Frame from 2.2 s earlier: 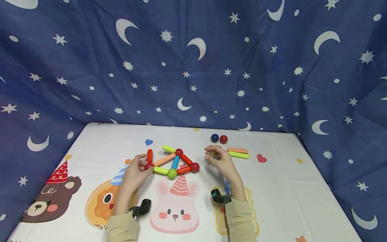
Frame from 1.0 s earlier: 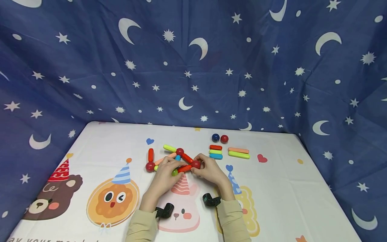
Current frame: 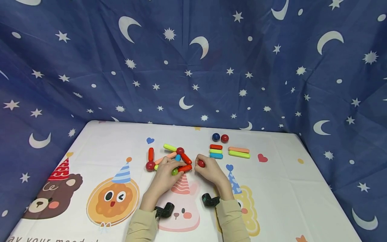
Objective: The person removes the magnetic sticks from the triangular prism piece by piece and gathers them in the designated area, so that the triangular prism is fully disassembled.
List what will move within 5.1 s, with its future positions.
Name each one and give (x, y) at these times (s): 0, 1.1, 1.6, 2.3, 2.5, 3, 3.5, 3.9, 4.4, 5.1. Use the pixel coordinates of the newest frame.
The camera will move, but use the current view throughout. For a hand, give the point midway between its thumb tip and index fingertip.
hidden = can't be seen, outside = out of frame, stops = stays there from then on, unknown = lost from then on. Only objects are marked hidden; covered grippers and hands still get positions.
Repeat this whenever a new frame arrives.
red magnetic ball: (201, 163) (231, 146) (239, 134) (234, 139) stops
left hand: (184, 168) (183, 169) (183, 169) (183, 169) (183, 169) (183, 169) (183, 169) (182, 169) (176, 171) (175, 171)
right hand: (194, 166) (226, 144) (236, 133) (231, 138) (230, 139) (232, 139) (235, 136) (231, 133) (210, 147) (191, 166)

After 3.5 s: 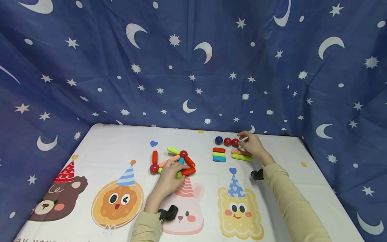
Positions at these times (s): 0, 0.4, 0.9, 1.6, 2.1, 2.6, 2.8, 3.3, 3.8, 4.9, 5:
short red magnetic stick: (189, 171) (189, 171) (189, 171) (189, 171) (189, 169) (190, 173) (190, 173) (190, 173) (190, 172) (203, 166) (206, 165)
left hand: (187, 172) (185, 172) (180, 173) stops
right hand: (238, 139) (234, 136) (214, 150) (194, 168) (192, 169) (184, 172) (184, 172) (184, 171) (185, 171) (202, 165) (205, 164)

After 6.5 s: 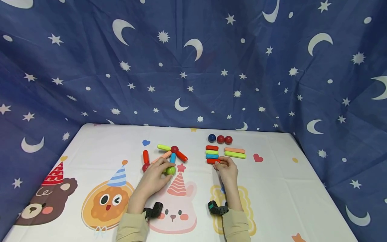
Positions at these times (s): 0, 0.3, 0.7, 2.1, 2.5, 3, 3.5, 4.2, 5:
magnetic stick and ball structure: (164, 157) (163, 157) (164, 157) (164, 157) (165, 158) (173, 161) (179, 163) stops
short red magnetic stick: (181, 156) (181, 156) (181, 156) (181, 156) (181, 156) (190, 162) (196, 165) stops
short yellow-green magnetic stick: (164, 147) (164, 147) (164, 147) (164, 147) (164, 147) (174, 151) (180, 153) stops
green magnetic ball: (171, 171) (171, 171) (171, 171) (170, 170) (171, 172) (178, 176) (183, 179) stops
left hand: (173, 170) (173, 170) (173, 170) (173, 170) (174, 171) (180, 176) (185, 180) stops
right hand: (216, 160) (217, 160) (218, 160) (219, 156) (211, 155) (194, 158) (193, 162) stops

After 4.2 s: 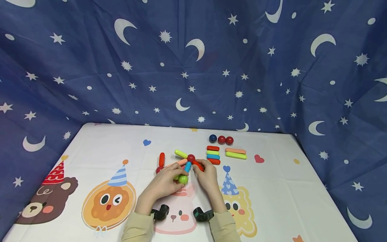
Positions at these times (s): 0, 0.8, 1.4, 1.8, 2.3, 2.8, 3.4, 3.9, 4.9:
short red magnetic stick: (198, 165) (199, 165) (200, 164) (205, 162) (214, 163) (216, 164) (214, 165) (212, 165) hidden
right hand: (194, 163) (195, 162) (196, 163) (203, 160) (217, 161) (218, 163) (217, 164) (218, 164) (206, 157)

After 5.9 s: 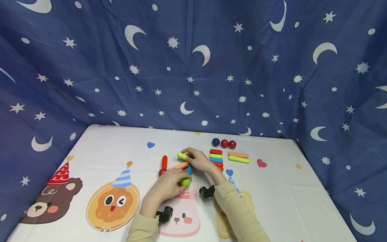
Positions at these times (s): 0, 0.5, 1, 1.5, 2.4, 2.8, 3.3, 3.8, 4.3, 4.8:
short yellow-green magnetic stick: (183, 157) (184, 156) (184, 156) (188, 150) (220, 152) (224, 162) (220, 171) (217, 173) stops
green magnetic ball: (186, 182) (186, 182) (185, 182) (186, 182) (185, 179) (181, 178) (177, 180) stops
left hand: (188, 183) (188, 183) (188, 183) (188, 183) (187, 179) (183, 178) (179, 180) (179, 181) (179, 178) (169, 172)
right hand: (182, 155) (183, 156) (184, 155) (187, 150) (222, 153) (227, 162) (223, 171) stops

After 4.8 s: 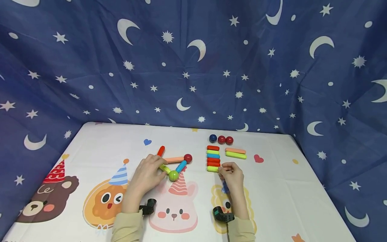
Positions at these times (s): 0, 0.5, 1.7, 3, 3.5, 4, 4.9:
magnetic stick and ball structure: (173, 161) (173, 162) (181, 165) stops
green magnetic ball: (174, 175) (174, 175) (191, 174) (198, 173) (212, 168) (222, 160) (242, 138)
left hand: (166, 169) (164, 166) (176, 175) (183, 177) stops
right hand: (221, 167) (198, 172) (189, 172) (191, 171) (205, 165) (216, 158) (239, 137)

